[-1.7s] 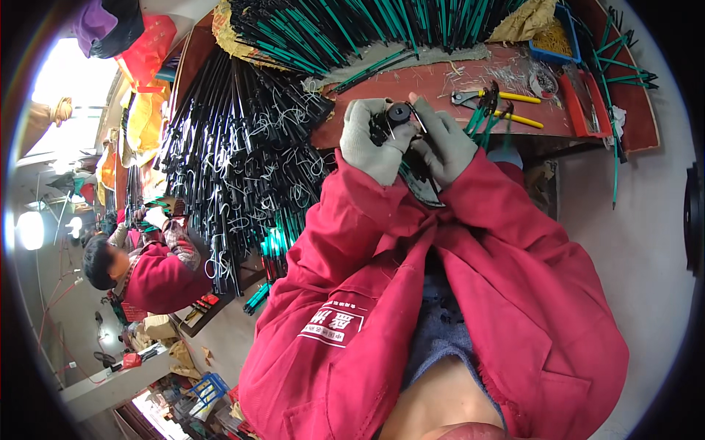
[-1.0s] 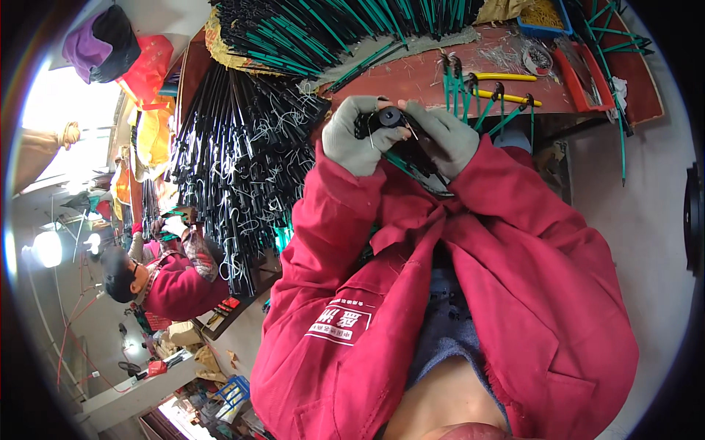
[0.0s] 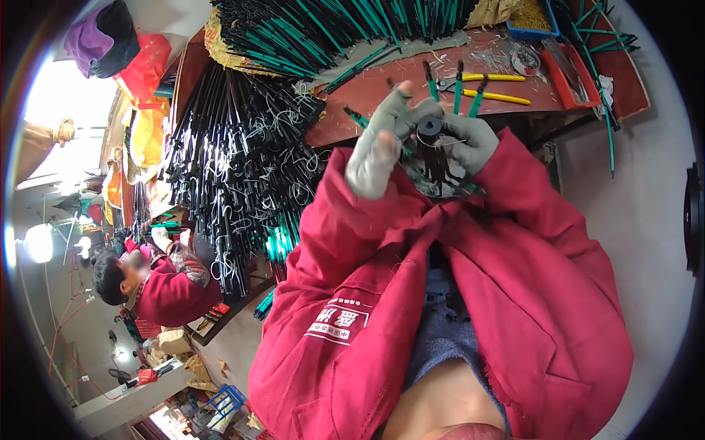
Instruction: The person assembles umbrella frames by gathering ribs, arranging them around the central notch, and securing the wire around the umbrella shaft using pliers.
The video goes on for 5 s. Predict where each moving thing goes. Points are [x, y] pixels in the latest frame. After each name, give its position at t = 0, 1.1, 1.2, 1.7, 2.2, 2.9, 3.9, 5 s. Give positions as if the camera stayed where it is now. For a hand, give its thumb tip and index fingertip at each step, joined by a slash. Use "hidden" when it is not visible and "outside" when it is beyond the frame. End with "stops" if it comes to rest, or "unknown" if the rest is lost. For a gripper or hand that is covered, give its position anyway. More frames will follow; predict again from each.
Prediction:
green and black umbrella frame with round notch: [431, 145] [415, 134] [413, 135] [406, 132] [399, 128] [379, 102] [378, 139] [376, 137]
yellow-handled pliers: [478, 86] [478, 86] [478, 86] [478, 86] [478, 86] [481, 73] [401, 118] [424, 132]
left hand: [405, 143]/[411, 90] [404, 123]/[407, 88] [406, 116]/[404, 85] [411, 120]/[399, 79] [406, 110]/[403, 87] [402, 97]/[373, 85] [354, 109]/[364, 111] [395, 144]/[384, 102]
right hand: [434, 144]/[420, 123] [420, 134]/[416, 137] [420, 134]/[415, 139] [413, 136]/[416, 144] [406, 128]/[412, 139] [497, 88]/[492, 68] [404, 144]/[389, 125] [456, 150]/[433, 125]

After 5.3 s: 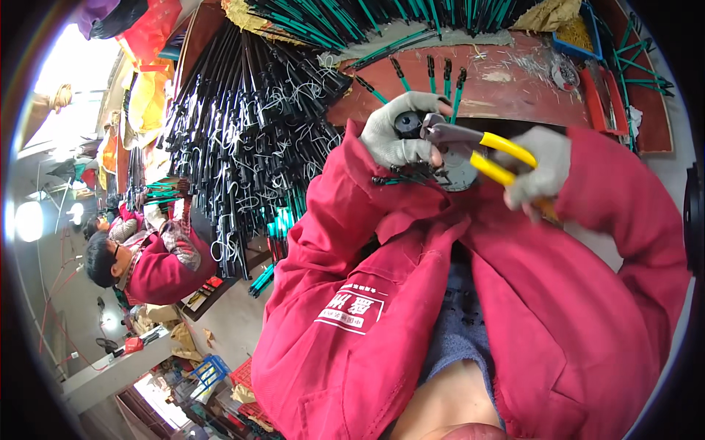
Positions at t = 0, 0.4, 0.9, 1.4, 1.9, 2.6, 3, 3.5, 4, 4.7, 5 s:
green and black umbrella frame with round notch: [411, 136] [407, 139] [394, 146] [411, 134] [428, 129] [443, 72] [483, 43] [469, 96] [467, 103] [427, 107] [404, 105]
yellow-handled pliers: [480, 148] [481, 162] [464, 155] [478, 132] [489, 120] [519, 86] [516, 84] stops
yellow rubber band: hidden hidden hidden hidden hidden hidden hidden hidden hidden [469, 101] [442, 100]
left hand: [439, 162]/[440, 103] [433, 168]/[443, 110] [429, 157]/[432, 112] [444, 140]/[439, 92] [454, 128]/[453, 71] [479, 60]/[466, 40] [529, 109]/outside [482, 115]/[467, 83] [481, 125]/[468, 95] [460, 119]/[445, 95] [438, 109]/[418, 89]
right hand: [517, 192]/[492, 169] [523, 210]/[502, 175] [524, 202]/[501, 165] [531, 161]/[519, 98] [523, 143]/[527, 122] [509, 129]/[498, 90] [504, 127]/[499, 94] [580, 42]/[583, 41] [576, 37]/[577, 35] [479, 97]/[474, 93] [486, 79]/[479, 69]

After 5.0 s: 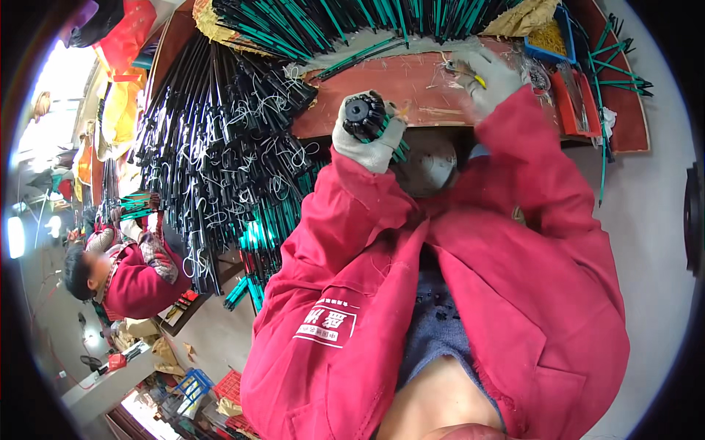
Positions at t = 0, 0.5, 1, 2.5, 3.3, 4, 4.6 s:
green and black umbrella frame with round notch: [365, 118] [408, 155] [385, 129] [325, 237] hidden hidden hidden
bundle of green and black umbrella ribs: hidden hidden hidden hidden [301, 55] [341, 12] [345, 11]
yellow rubber band: [403, 111] [391, 131] [380, 151] hidden hidden hidden hidden
left hand: [399, 120]/[378, 101] [427, 178]/[412, 132] [414, 159]/[368, 117] [322, 257]/[322, 249] [318, 61]/[329, 67] [357, 16]/[353, 13] [361, 17]/[359, 14]
right hand: [448, 87]/[442, 77] [437, 87]/[435, 85] [410, 172]/[390, 174] [389, 116]/[378, 102] [404, 24]/[416, 28] [381, 22]/[390, 19] [384, 31]/[393, 26]

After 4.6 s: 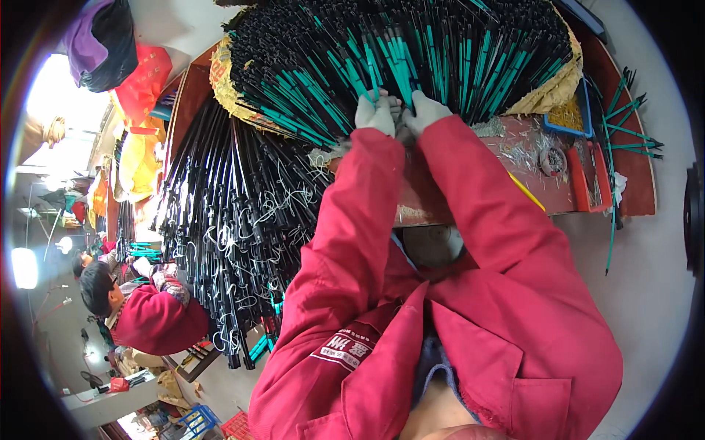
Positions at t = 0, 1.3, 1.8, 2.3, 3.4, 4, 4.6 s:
bundle of green and black umbrella ribs: [369, 88] [330, 120] [339, 128] [333, 146] [407, 194] [458, 263] [457, 258]
left hand: [385, 95]/[384, 92] [351, 121]/[344, 112] [367, 138]/[363, 130] [365, 161]/[362, 153] [426, 237]/[427, 219] [464, 227]/[474, 192] [462, 195]/[465, 184]
right hand: [410, 113]/[418, 107] [400, 134]/[404, 121] [391, 149]/[398, 140] [382, 125]/[392, 124] [429, 189]/[432, 197] [444, 289]/[440, 286] [441, 315]/[440, 306]

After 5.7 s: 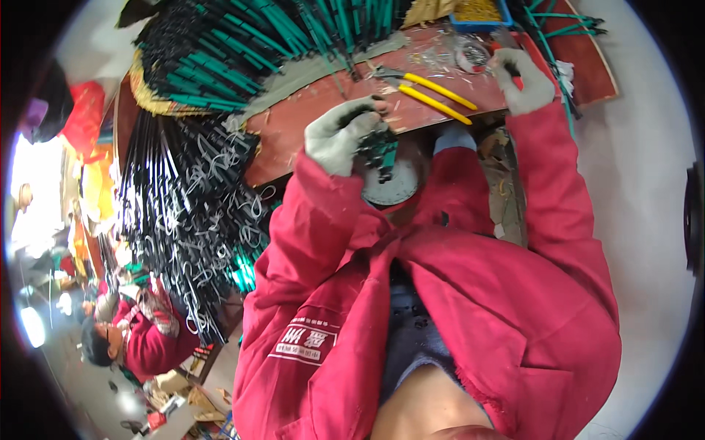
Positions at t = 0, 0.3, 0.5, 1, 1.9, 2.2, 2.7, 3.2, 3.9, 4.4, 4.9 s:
bundle of green and black umbrella ribs: [376, 141] [372, 147] [373, 148] [378, 144] [367, 148] [365, 148] [367, 146] [384, 163] [392, 191] [383, 192] [382, 191]
thin metal wire: hidden hidden hidden [394, 103] [358, 116] [360, 113] [348, 119] [372, 182] [391, 234] [385, 248] [386, 248]
left hand: [365, 117]/[370, 107] [367, 119]/[372, 106] [370, 120]/[375, 108] [375, 114]/[382, 102] [346, 123]/[366, 106] [345, 127]/[365, 104] [350, 127]/[373, 109] [387, 141]/[393, 125] [388, 201]/[403, 172] [380, 202]/[402, 181] [378, 200]/[403, 183]
right hand: [493, 67]/[495, 58] [412, 103]/[415, 98] [411, 105]/[414, 100] [422, 98]/[411, 89] [372, 103]/[356, 99] [382, 109]/[361, 101] [381, 110]/[359, 106] [401, 122]/[398, 116] [519, 63]/[521, 57] [402, 124]/[397, 121] [388, 125]/[387, 120]

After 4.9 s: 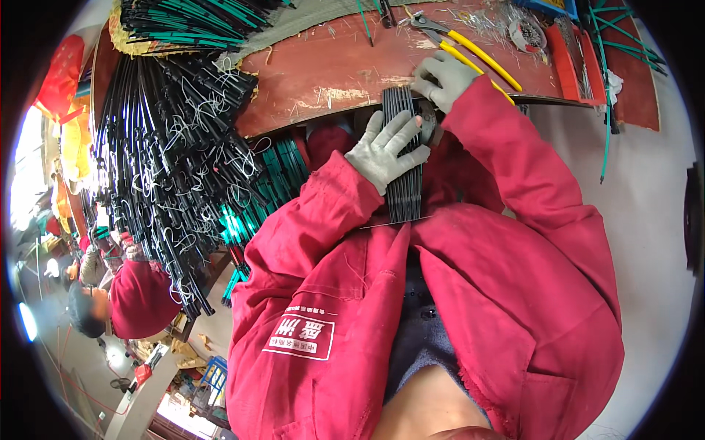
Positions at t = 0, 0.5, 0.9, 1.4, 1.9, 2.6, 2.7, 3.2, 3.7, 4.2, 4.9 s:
bundle of green and black umbrella ribs: [402, 157] [401, 158] [398, 158] [401, 157] [374, 75] [408, 35] [411, 42] [408, 44] [405, 48] [411, 54] [397, 43]
black umbrella shaft: hidden hidden hidden hidden hidden hidden hidden hidden [113, 172] [170, 103] outside
left hand: [394, 166]/[428, 153] [397, 164]/[425, 152] [395, 165]/[421, 155] [396, 157]/[426, 142] [403, 83]/[379, 44] [179, 158]/[157, 156] [163, 173]/[146, 173] [161, 184]/[148, 177] [125, 167]/[120, 162] [160, 105]/[174, 82] [347, 6]/outside
right hand: [420, 82]/[419, 77] [405, 91]/[393, 77] [391, 97]/[381, 84] [440, 212]/[438, 205] [434, 95]/[401, 83] [400, 23]/outside [403, 28]/outside [402, 33]/outside [404, 39]/[399, 12] [388, 54]/[377, 26] [382, 45]/[367, 24]

